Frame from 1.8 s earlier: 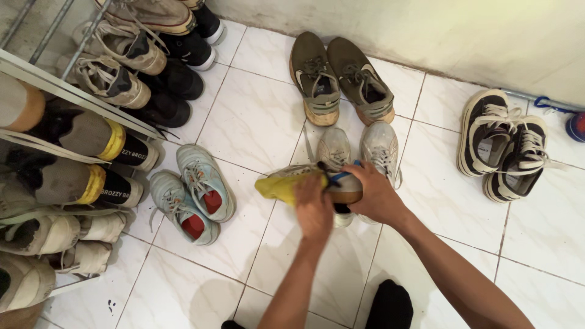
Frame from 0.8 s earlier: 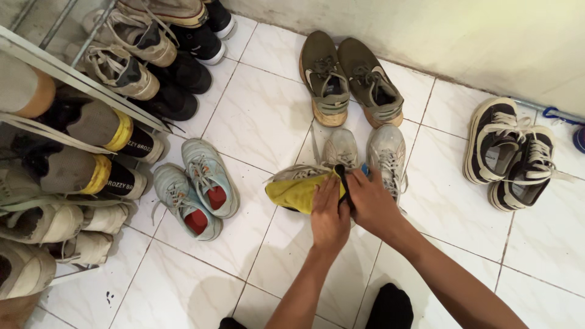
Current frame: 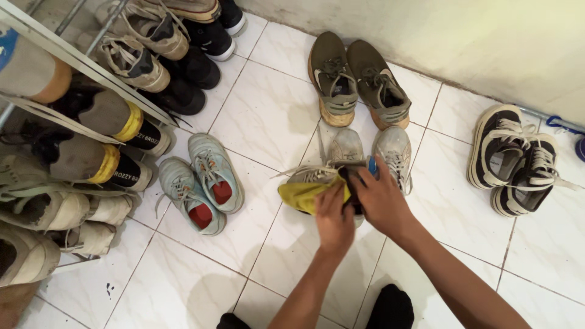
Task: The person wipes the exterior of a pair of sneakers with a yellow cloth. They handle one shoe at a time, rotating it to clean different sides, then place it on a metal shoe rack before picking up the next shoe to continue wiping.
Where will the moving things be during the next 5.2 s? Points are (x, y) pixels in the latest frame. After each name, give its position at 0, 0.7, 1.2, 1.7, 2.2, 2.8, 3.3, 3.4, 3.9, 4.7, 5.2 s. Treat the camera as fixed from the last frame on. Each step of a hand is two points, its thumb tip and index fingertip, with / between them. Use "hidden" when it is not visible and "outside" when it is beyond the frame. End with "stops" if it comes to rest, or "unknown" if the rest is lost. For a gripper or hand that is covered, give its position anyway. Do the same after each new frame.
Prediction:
yellow cloth with black trim: (307, 195) (305, 189) (310, 198) (324, 189) (295, 200) (293, 199) (293, 190) (293, 190) (312, 199) (292, 164) (292, 174)
grey sneaker with blue accents: (333, 178) (339, 179) (338, 180) (336, 173) (330, 196) (332, 197) (346, 191) (348, 194) (351, 184) (359, 191) (363, 182)
left hand: (345, 204)/(342, 186) (338, 204)/(334, 181) (302, 191)/(293, 175) (362, 209)/(360, 187) (292, 200)/(287, 184) (297, 205)/(292, 191) (288, 190)/(287, 183) (300, 191)/(295, 181) (349, 199)/(346, 180) (295, 174)/(289, 161) (283, 171)/(279, 168)
right hand: (362, 197)/(353, 175) (362, 201)/(354, 165) (365, 202)/(364, 166) (363, 199)/(365, 173) (363, 204)/(355, 185) (320, 182)/(338, 169) (349, 193)/(351, 170) (347, 199)/(347, 172) (348, 200)/(347, 167) (362, 199)/(359, 166) (367, 193)/(367, 159)

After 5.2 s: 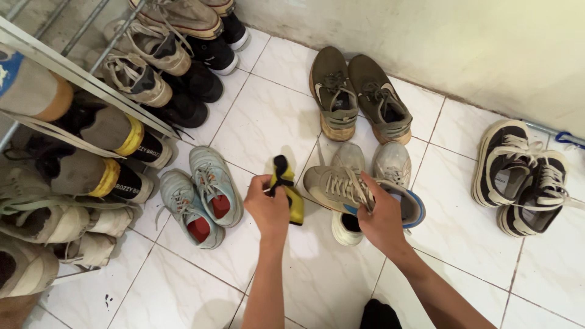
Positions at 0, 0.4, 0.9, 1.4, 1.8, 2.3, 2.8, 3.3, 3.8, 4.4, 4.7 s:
yellow cloth with black trim: (287, 187) (274, 182) (301, 185) (305, 188) (300, 187) (281, 199) (295, 190) (299, 195) (290, 194) (297, 193) (292, 183)
grey sneaker with blue accents: (358, 196) (353, 195) (357, 203) (358, 199) (355, 201) (346, 203) (349, 202) (354, 202) (343, 203) (345, 200) (342, 205)
left hand: (278, 183)/(274, 181) (267, 175)/(271, 183) (319, 200)/(318, 192) (343, 203)/(335, 195) (316, 206)/(320, 190) (309, 186)/(301, 181) (309, 209)/(315, 184) (328, 196)/(331, 177) (281, 197)/(283, 176) (324, 218)/(320, 188) (286, 188)/(281, 173)
right hand: (362, 207)/(362, 173) (355, 209)/(356, 175) (352, 212)/(347, 181) (352, 213)/(347, 178) (350, 214)/(345, 181) (342, 216)/(337, 185) (348, 214)/(340, 181) (352, 216)/(345, 178) (346, 213)/(339, 179) (346, 211)/(342, 174) (346, 217)/(336, 182)

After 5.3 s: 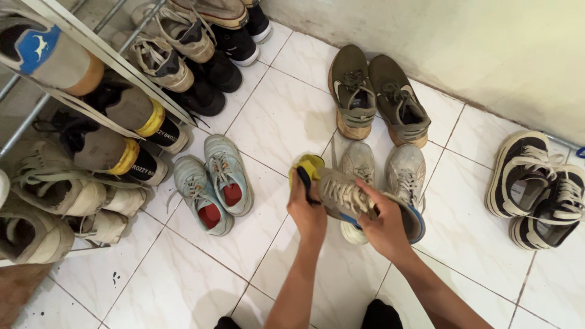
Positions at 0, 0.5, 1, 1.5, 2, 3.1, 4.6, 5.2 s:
yellow cloth with black trim: (307, 172) (302, 164) (301, 179) (308, 177) (219, 169) (94, 260) (26, 173) (111, 175)
grey sneaker with blue accents: (361, 201) (357, 198) (353, 186) (324, 158) (260, 148) (63, 152) (26, 105) (38, 99)
left hand: (311, 182)/(301, 169) (301, 169)/(300, 161) (329, 204)/(318, 186) (336, 193)/(314, 175) (232, 176)/(226, 180) (3, 208)/(1, 203) (25, 157)/outside (80, 124)/(72, 122)
right hand: (361, 216)/(356, 179) (365, 214)/(363, 177) (360, 200)/(368, 168) (336, 187)/(342, 151) (264, 179)/(282, 134) (28, 199)/(50, 165) (30, 134)/(32, 96) (114, 137)/(73, 99)

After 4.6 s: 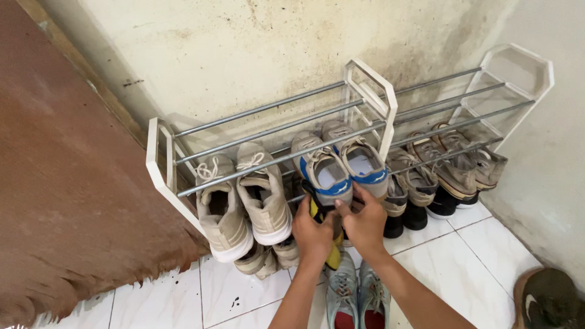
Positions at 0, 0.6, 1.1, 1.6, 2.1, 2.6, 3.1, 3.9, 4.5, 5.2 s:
yellow cloth with black trim: (322, 219) (398, 273) outside outside outside outside outside (516, 311) (505, 328) (450, 309)
olive green sneaker with tan sole: (548, 303) (548, 303) (548, 303) (548, 303) (548, 303) (548, 303) (548, 303) (547, 311) (544, 318) outside
left hand: (331, 213)/(311, 192) (417, 239)/(408, 232) outside outside outside outside outside (539, 320)/(523, 322) (503, 302)/(489, 305) (453, 287)/(444, 278)
right hand: (339, 201)/(353, 183) (415, 252)/(414, 219) outside outside outside outside outside outside outside outside

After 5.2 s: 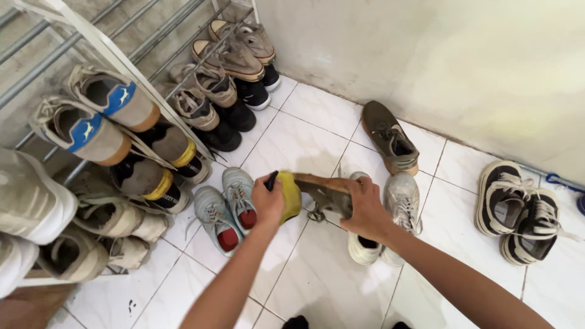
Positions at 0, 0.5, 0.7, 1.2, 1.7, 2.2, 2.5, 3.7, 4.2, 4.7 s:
yellow cloth with black trim: (288, 195) (298, 205) (310, 212) (319, 209) (291, 203) (330, 211) (308, 202) (316, 200) (304, 197) (325, 199)
olive green sneaker with tan sole: (325, 195) (331, 209) (335, 204) (343, 204) (330, 204) (325, 205) (333, 207) (334, 205) (333, 201) (341, 197)
left hand: (278, 179)/(272, 178) (301, 195)/(297, 194) (350, 207)/(341, 198) (350, 215)/(347, 201) (293, 207)/(289, 200) (356, 226)/(357, 214) (313, 219)/(317, 206) (317, 222)/(319, 206) (316, 210)/(316, 200) (341, 213)/(340, 203)
right hand: (342, 223)/(346, 181) (350, 236)/(352, 189) (351, 233)/(352, 183) (356, 238)/(361, 194) (351, 236)/(362, 197) (360, 230)/(366, 197) (353, 236)/(366, 200) (353, 233)/(367, 200) (353, 230)/(364, 194) (353, 234)/(371, 190)

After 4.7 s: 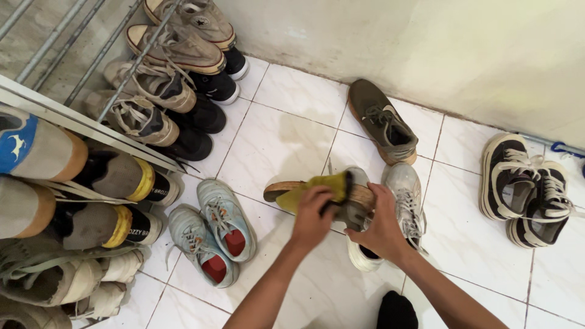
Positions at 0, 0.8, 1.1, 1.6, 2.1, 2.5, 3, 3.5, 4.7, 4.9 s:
yellow cloth with black trim: (315, 190) (304, 193) (323, 194) (281, 188) (315, 204) (274, 190) (309, 196) (292, 186) (268, 185) (264, 190)
olive green sneaker with tan sole: (335, 201) (332, 198) (328, 202) (325, 201) (319, 200) (322, 200) (323, 200) (326, 204) (321, 200) (320, 199)
left hand: (334, 207)/(332, 196) (327, 208)/(333, 184) (347, 212)/(349, 194) (279, 191)/(276, 179) (353, 221)/(355, 204) (274, 201)/(273, 188) (342, 211)/(345, 198) (298, 209)/(299, 193) (269, 198)/(273, 185) (267, 193)/(264, 182)
right hand: (346, 233)/(370, 183) (345, 227)/(365, 175) (349, 230)/(361, 191) (345, 234)/(363, 183) (346, 232)/(357, 185) (349, 236)/(364, 185) (351, 234)/(363, 186) (349, 235)/(361, 184) stops

